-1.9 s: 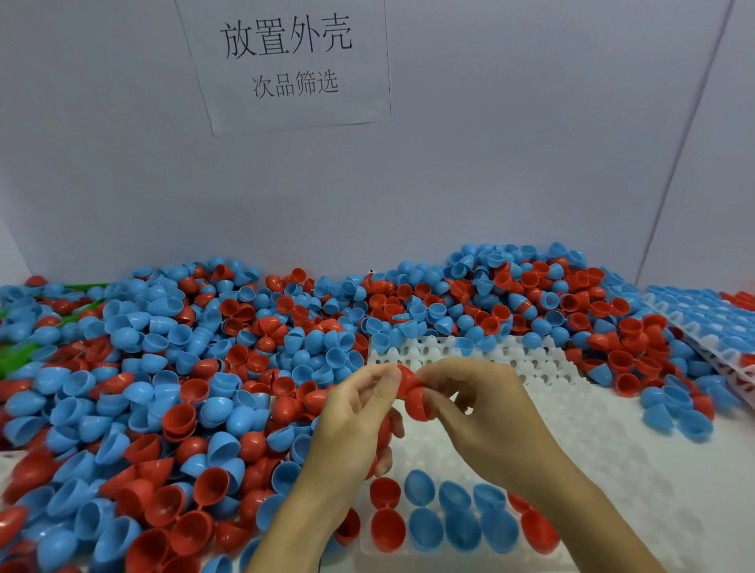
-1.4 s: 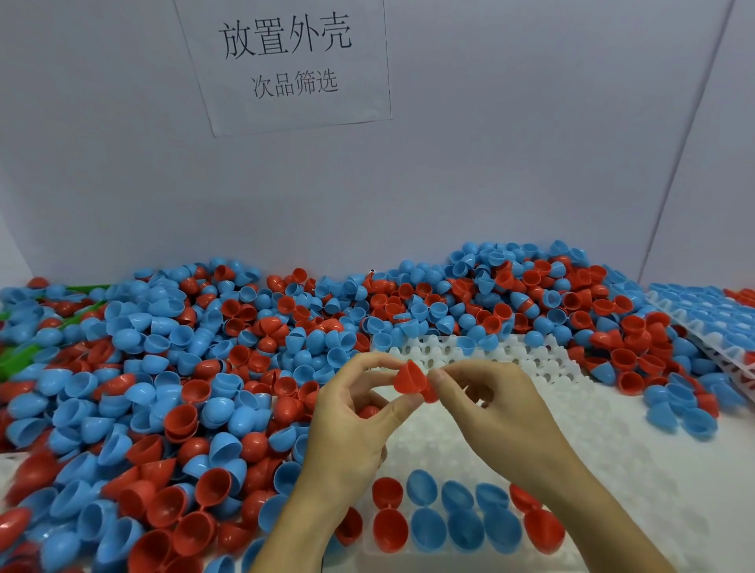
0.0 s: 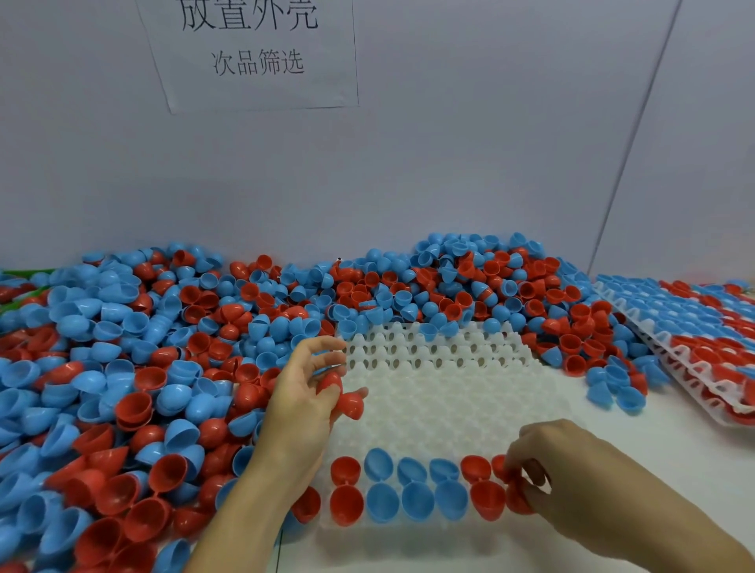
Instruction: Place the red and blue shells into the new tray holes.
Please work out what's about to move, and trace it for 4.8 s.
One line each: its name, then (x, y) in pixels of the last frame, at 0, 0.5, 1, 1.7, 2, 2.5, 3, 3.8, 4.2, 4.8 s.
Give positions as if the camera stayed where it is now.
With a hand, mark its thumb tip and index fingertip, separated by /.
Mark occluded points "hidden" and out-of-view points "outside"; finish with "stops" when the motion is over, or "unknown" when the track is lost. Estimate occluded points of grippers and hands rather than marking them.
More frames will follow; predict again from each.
red hinged shell: (342, 397) (368, 390) (363, 371) (438, 376) (535, 432) (540, 485) (548, 487) (543, 478) stops
left hand: (337, 385)/(350, 349) (367, 370)/(351, 351) (358, 356)/(356, 352) (366, 365)/(369, 358) (360, 366)/(362, 358) (350, 368)/(356, 360) (348, 365)/(356, 359) (350, 368)/(358, 361) (329, 380)/(360, 379) (390, 314)/(370, 279)
right hand: (500, 488)/(483, 466) (484, 437)/(469, 427) (353, 374)/(351, 373) (446, 370)/(430, 357) (538, 425)/(516, 414) (539, 479)/(518, 461) (519, 481)/(517, 471) (495, 499)/(482, 467) (507, 378)/(497, 374) (530, 374)/(516, 354)

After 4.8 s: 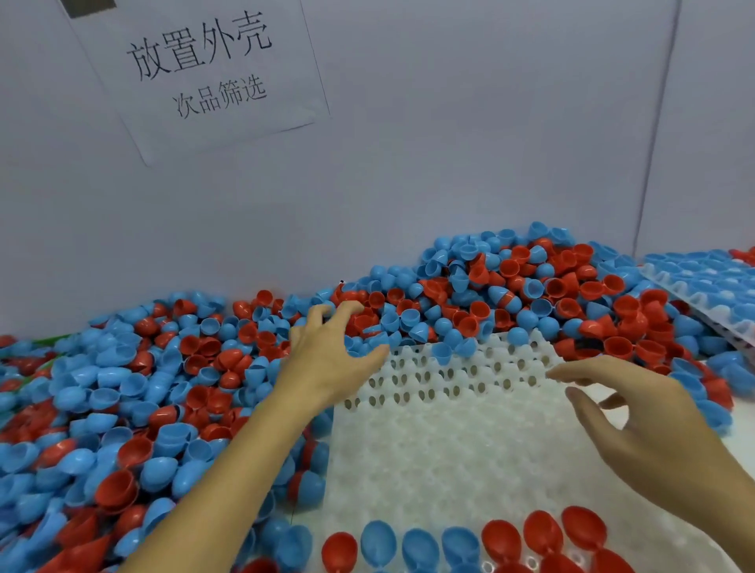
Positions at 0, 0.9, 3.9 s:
left hand: (388, 345)/(364, 305) (412, 322)/(369, 295) unknown
right hand: (564, 402)/(542, 380) (559, 412)/(541, 382) (351, 331)/(326, 314)

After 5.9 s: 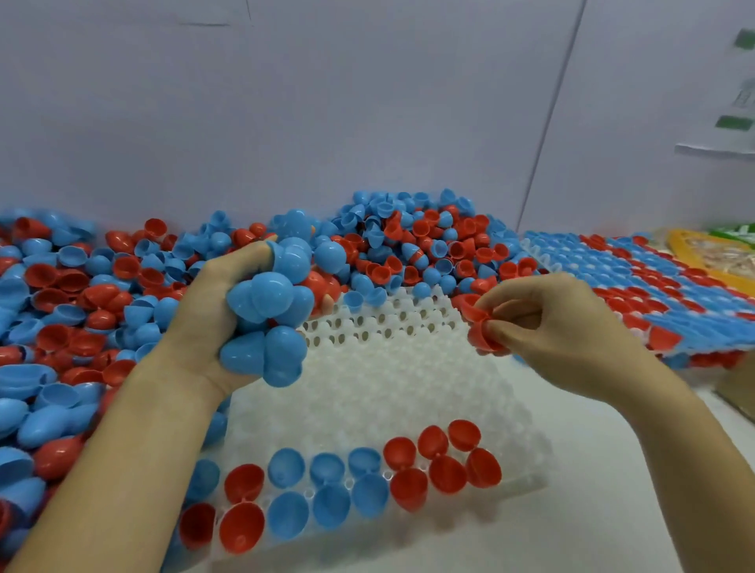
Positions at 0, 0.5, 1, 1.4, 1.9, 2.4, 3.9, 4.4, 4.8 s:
red hinged shell: (481, 325) (510, 451) (510, 450) (501, 449) stops
right hand: (476, 325)/(462, 311) (496, 443)/(483, 442) (494, 440)/(485, 433) (459, 442)/(453, 434) (436, 458)/(419, 427) (426, 464)/(411, 419) (422, 456)/(385, 407) (432, 446)/(398, 413) (429, 450)/(398, 423)

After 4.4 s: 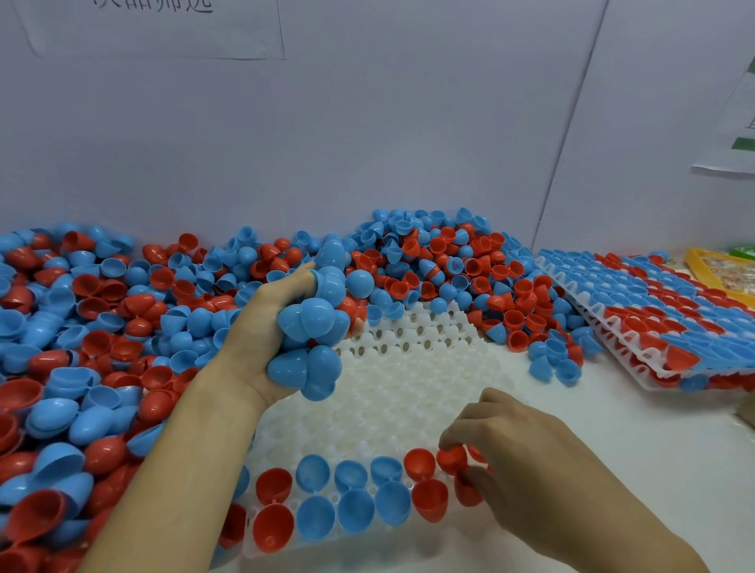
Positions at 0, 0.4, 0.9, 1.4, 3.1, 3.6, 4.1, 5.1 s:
bunch of blue and red shells: (316, 326) (316, 326) (322, 330) (317, 331) hidden hidden (196, 310) (225, 322)
blue hinged shell: (333, 254) (333, 254) (337, 258) (335, 255) hidden hidden hidden (265, 222)
left hand: (325, 270)/(341, 269) (325, 271)/(341, 273) (332, 275)/(352, 281) (334, 286)/(352, 280) unknown
right hand: (451, 457)/(418, 424) (448, 462)/(418, 434) (414, 350)/(396, 324) (369, 291)/(360, 260) unknown

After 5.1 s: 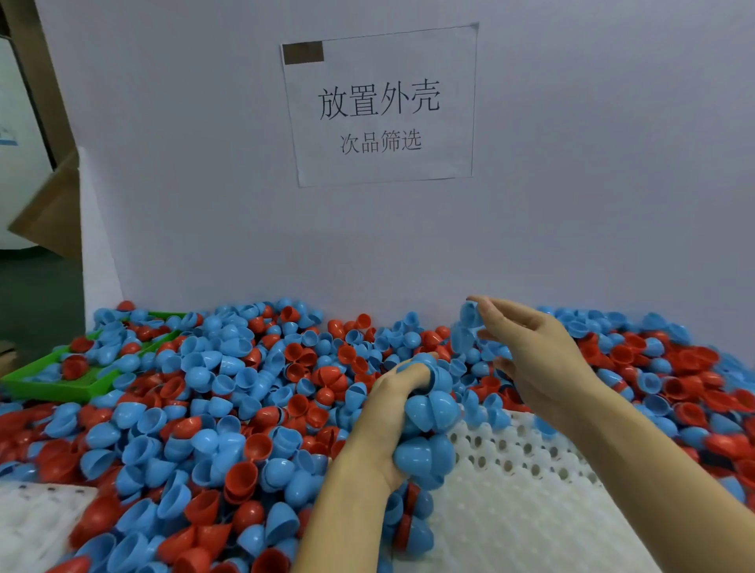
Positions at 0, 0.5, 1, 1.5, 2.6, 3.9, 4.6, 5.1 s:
bunch of blue and red shells: (429, 422) (436, 419) (459, 431) (514, 453) (533, 466) (494, 432) (494, 449) (456, 433)
blue hinged shell: (466, 327) (464, 356) (498, 375) (674, 452) outside hidden hidden hidden
red hinged shell: hidden hidden hidden hidden hidden (577, 411) (548, 403) (527, 414)
red hinged shell: hidden hidden hidden hidden hidden (526, 404) (529, 432) (491, 414)
left hand: (445, 376)/(434, 389) (443, 366)/(447, 385) (475, 376)/(488, 401) (527, 394)/(556, 402) (557, 409)/(578, 399) (487, 372)/(516, 366) (514, 406)/(523, 391) (475, 386)/(488, 371)
right hand: (477, 303)/(464, 299) (483, 367)/(460, 346) (503, 390)/(477, 367) (672, 451)/(653, 425) outside (570, 410)/(558, 404) (552, 374)/(561, 428) (513, 411)/(516, 425)

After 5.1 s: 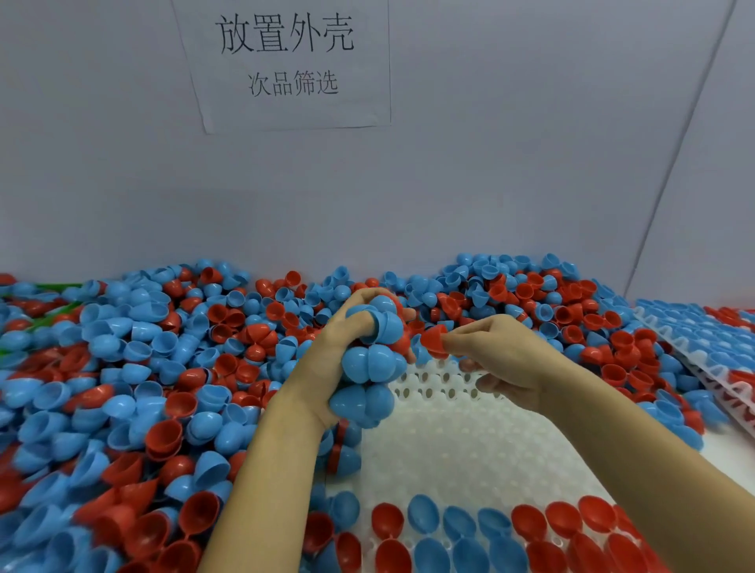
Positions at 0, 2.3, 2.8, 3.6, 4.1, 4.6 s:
red hinged shell: (435, 341) (383, 471) stops
red hinged shell: (402, 343) (410, 326) (420, 335) (412, 338) (424, 398) (415, 471)
left hand: (387, 319)/(400, 306) (387, 331)/(416, 295) (389, 322)/(404, 311) (382, 322)/(404, 318) (373, 319)/(390, 312) (371, 315)/(388, 315)
right hand: (427, 342)/(430, 355) (404, 326)/(399, 342) (413, 341)/(410, 335) (416, 324)/(403, 339) (425, 398)/(415, 357) (414, 451)/(374, 410)

